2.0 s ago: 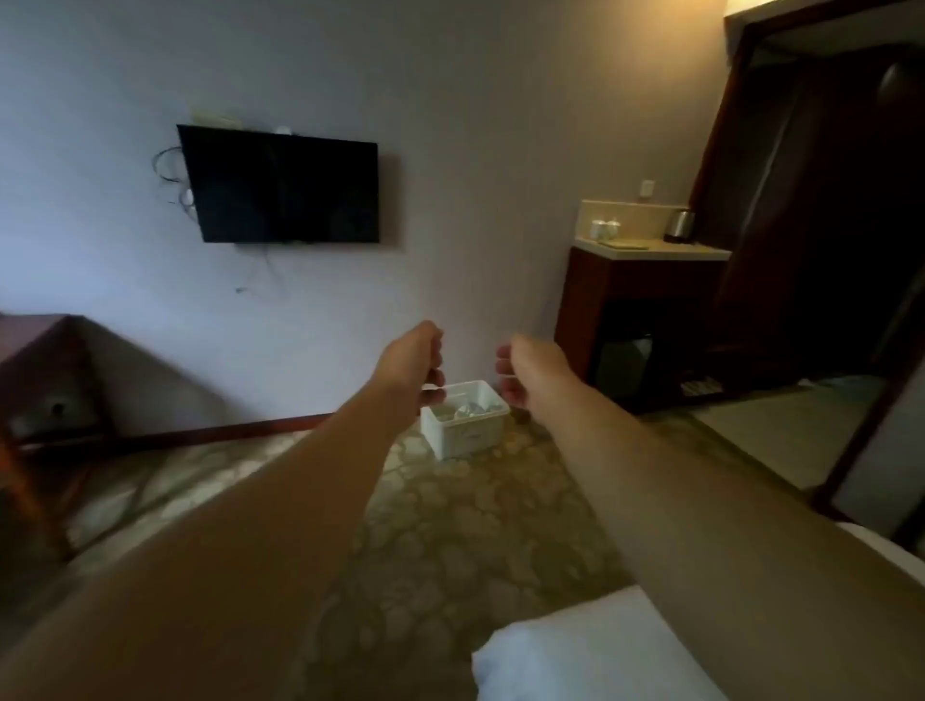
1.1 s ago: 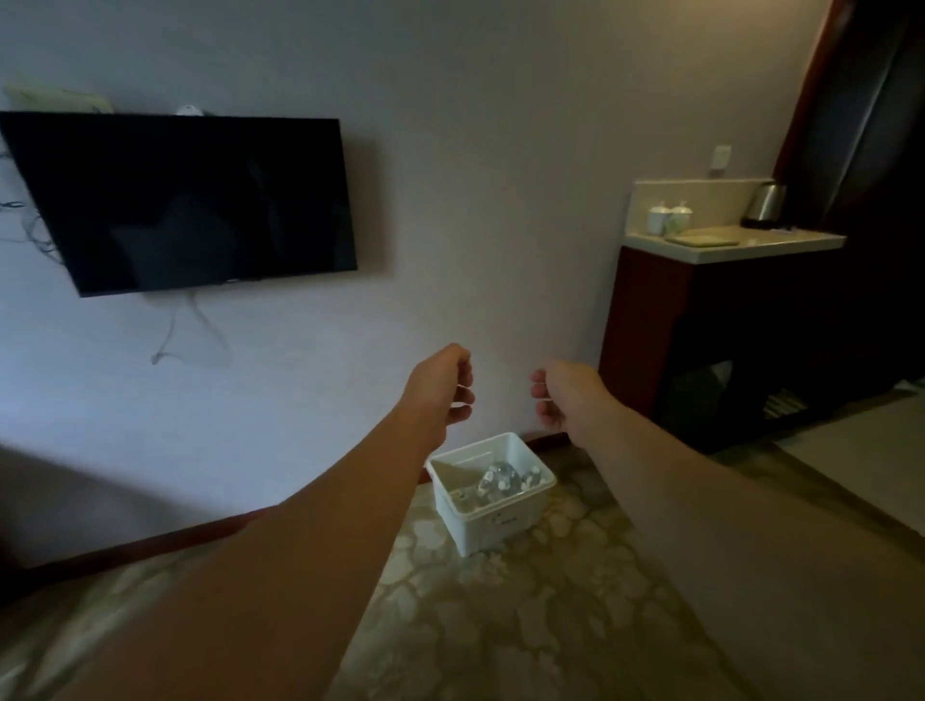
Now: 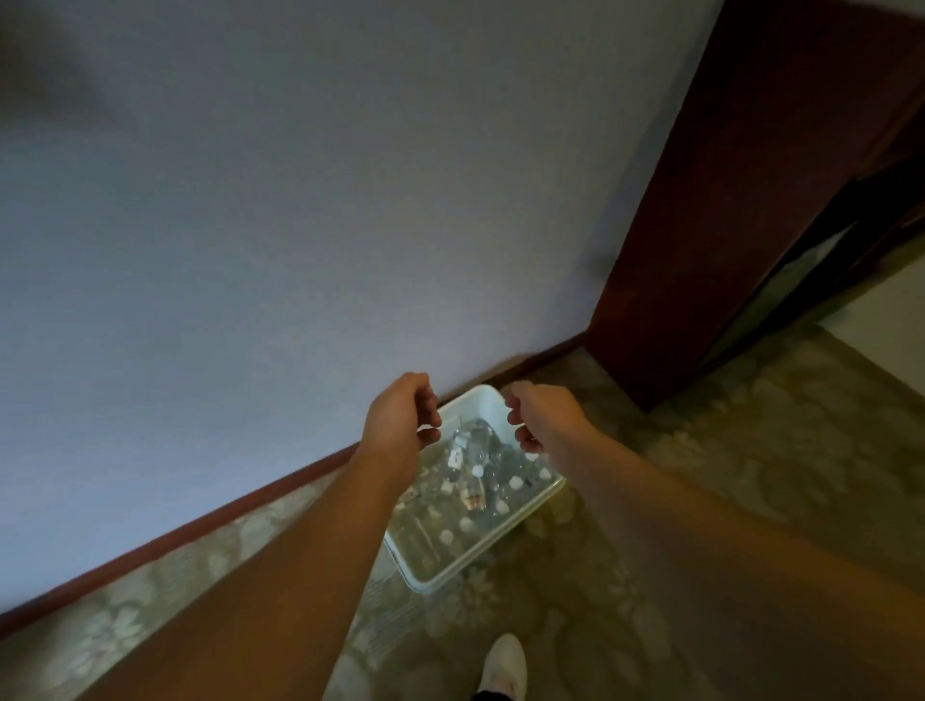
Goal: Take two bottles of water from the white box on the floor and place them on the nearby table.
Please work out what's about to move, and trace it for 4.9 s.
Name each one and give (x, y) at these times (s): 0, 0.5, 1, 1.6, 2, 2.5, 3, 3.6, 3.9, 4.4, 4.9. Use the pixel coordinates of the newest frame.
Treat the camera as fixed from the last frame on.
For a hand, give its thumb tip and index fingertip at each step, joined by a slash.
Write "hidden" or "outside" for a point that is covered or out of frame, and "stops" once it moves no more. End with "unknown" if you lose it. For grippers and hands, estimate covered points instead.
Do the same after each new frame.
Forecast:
clear water bottle with white cap: (458, 451) (458, 451) (457, 452) (439, 421) (437, 457) (434, 492) (449, 472) (464, 457) (488, 421) (614, 286) outside
clear water bottle with white cap: (481, 441) (481, 441) (481, 447) (504, 416) (508, 466) (471, 505) (466, 493) (485, 470) (524, 438) (664, 299) outside
left hand: (424, 385)/(430, 400) (441, 477)/(442, 482) (456, 484)/(443, 471) (420, 409)/(430, 407) (415, 500)/(402, 491) (426, 476)/(430, 490) (454, 473)/(461, 481) (468, 463)/(477, 466) (484, 423)/(495, 421) (627, 282)/(630, 282) outside
right hand: (518, 394)/(508, 408) (474, 472)/(473, 482) (474, 455)/(478, 468) (510, 428)/(520, 413) (512, 484)/(524, 465) (478, 513)/(484, 496) (482, 464)/(482, 459) (482, 445)/(483, 459) (528, 412)/(515, 424) (684, 246)/(658, 263) outside

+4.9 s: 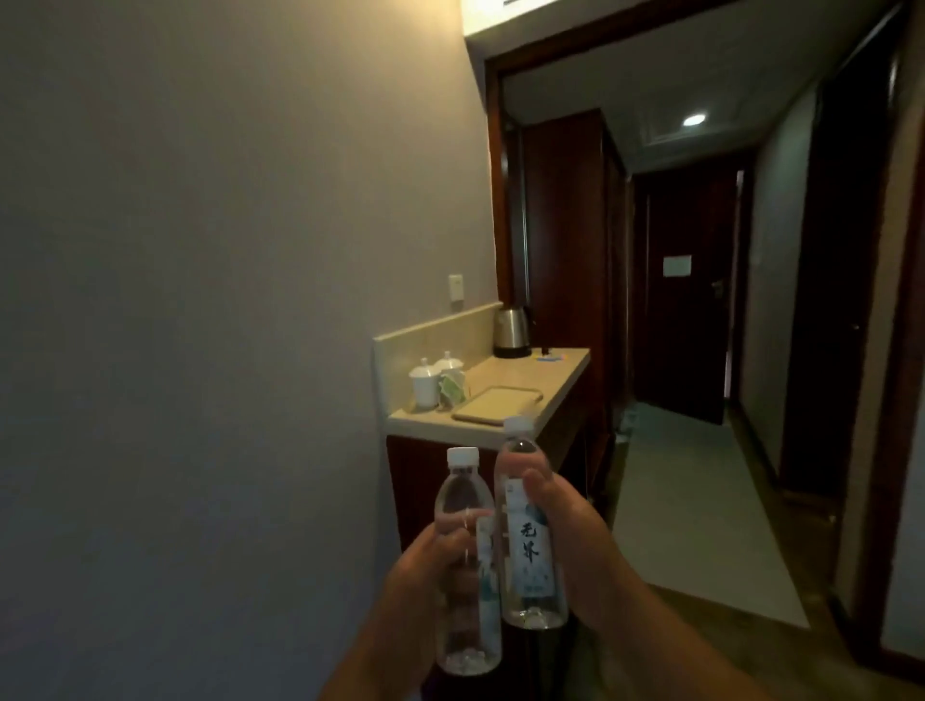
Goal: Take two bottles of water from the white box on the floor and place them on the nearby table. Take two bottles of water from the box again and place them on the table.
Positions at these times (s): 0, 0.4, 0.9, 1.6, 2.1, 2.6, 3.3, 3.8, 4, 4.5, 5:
clear water bottle with white cap: (467, 567) (498, 452) (477, 377) stops
clear water bottle with white cap: (529, 528) (553, 425) (518, 360) (489, 365) stops
left hand: (480, 541)/(498, 529) (511, 429)/(506, 413) (492, 352)/(480, 347) (483, 356)/(461, 357) (486, 365)/(461, 355) (489, 395)/(460, 378) (491, 396)/(451, 381) (399, 393)/(409, 397) (331, 431)/(348, 434) (225, 550)/(251, 550) outside
right hand: (516, 469)/(504, 471) (544, 384)/(535, 389) (513, 339)/(507, 342) (480, 353)/(468, 352) (478, 358)/(465, 353) (482, 361)/(470, 351) (486, 358)/(470, 354) (432, 376)/(432, 371) (368, 438)/(375, 435) (262, 556)/(267, 563) outside

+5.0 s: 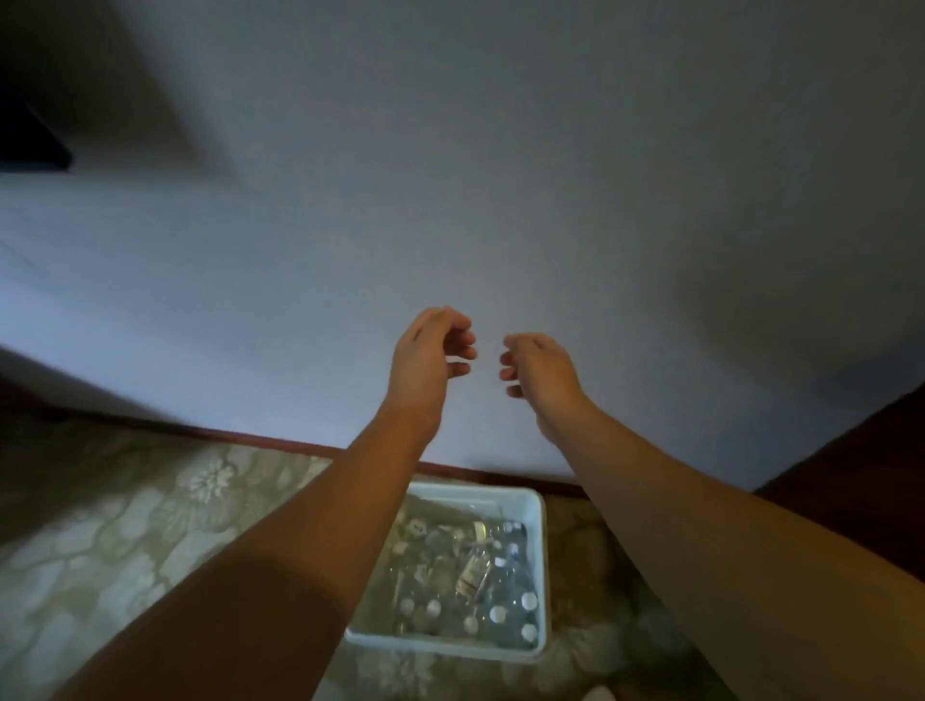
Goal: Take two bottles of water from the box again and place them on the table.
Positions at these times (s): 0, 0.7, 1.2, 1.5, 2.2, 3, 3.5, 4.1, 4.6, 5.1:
clear water bottle with white cap: hidden hidden (430, 539) (425, 533) (427, 532) (425, 516) (586, 430) hidden hidden hidden
clear water bottle with white cap: hidden hidden (466, 541) (464, 540) (461, 520) (511, 481) (661, 461) hidden hidden hidden
left hand: (455, 324)/(470, 331) (414, 514)/(420, 518) (427, 532)/(429, 539) (415, 528)/(410, 531) (432, 523)/(431, 521) (445, 523)/(442, 494) (616, 448)/(633, 360) unknown
right hand: (512, 342)/(503, 346) (448, 518)/(441, 522) (452, 520)/(453, 523) (461, 542)/(459, 528) (461, 529)/(460, 508) (510, 483)/(525, 472) (640, 542)/(658, 494) unknown

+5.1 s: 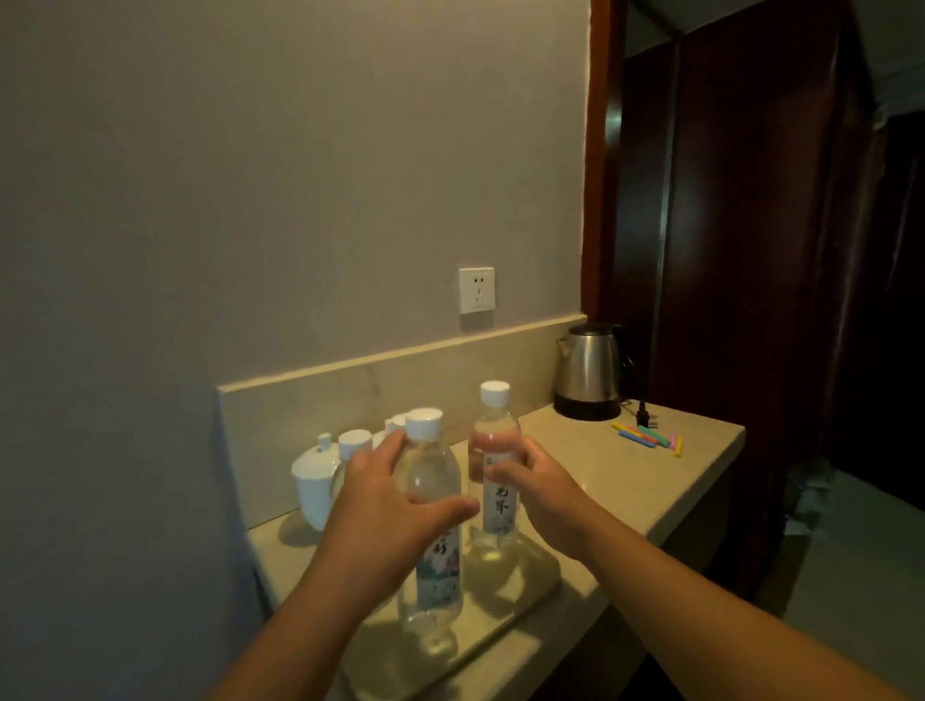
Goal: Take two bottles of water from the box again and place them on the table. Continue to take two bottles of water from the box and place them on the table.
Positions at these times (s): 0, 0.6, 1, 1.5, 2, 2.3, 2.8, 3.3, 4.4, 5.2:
clear water bottle with white cap: (429, 528) (390, 563) (380, 553) (389, 560) stops
clear water bottle with white cap: (496, 470) (457, 474) (454, 474) (465, 457) stops
left hand: (478, 499)/(422, 423) (425, 546)/(355, 484) (416, 611)/(379, 579) (319, 609)/(315, 600) unknown
right hand: (483, 469)/(481, 443) (448, 476)/(435, 447) (454, 510)/(442, 463) (498, 455)/(496, 425) outside unknown

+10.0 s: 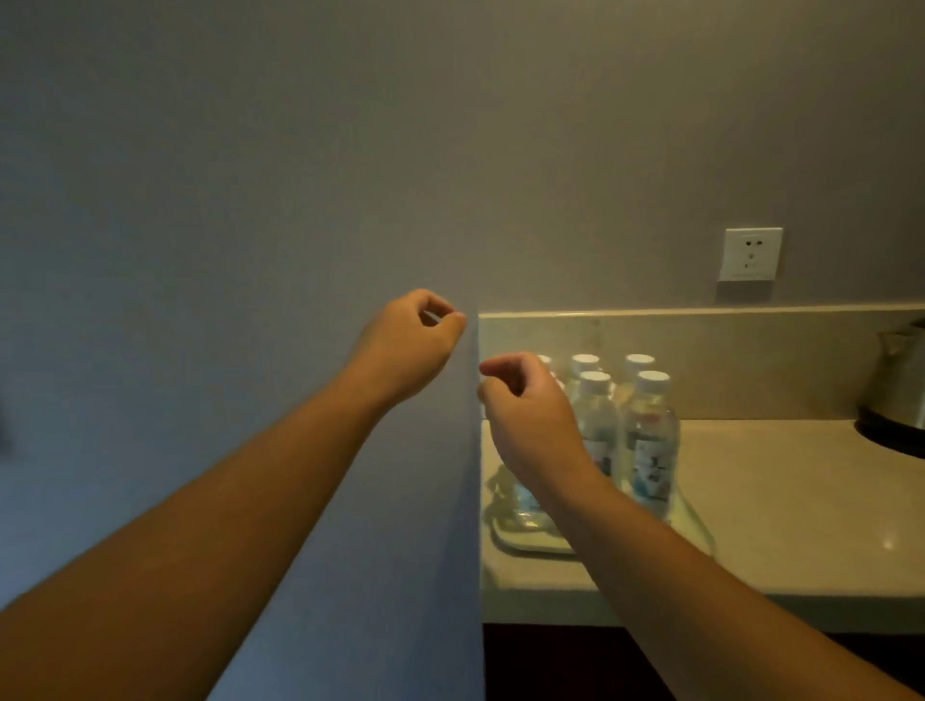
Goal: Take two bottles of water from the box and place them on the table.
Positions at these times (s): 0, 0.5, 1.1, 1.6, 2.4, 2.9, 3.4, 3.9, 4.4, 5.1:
clear water bottle with white cap: hidden hidden hidden hidden outside outside (83, 642) (151, 500) (405, 478) (800, 395)
clear water bottle with white cap: hidden hidden hidden outside outside outside (96, 635) (16, 493) (310, 497) (870, 378)
left hand: (462, 311)/(457, 316) outside outside outside outside outside (62, 670)/(108, 622) (136, 519)/(181, 480) (398, 494)/(452, 466) (841, 389)/(785, 360)
right hand: (483, 376)/(480, 368) (77, 468)/(62, 478) (31, 612)/(18, 622) outside outside outside (134, 610)/(142, 637) (129, 455)/(218, 462) (429, 427)/(526, 441) (867, 350)/(873, 348)

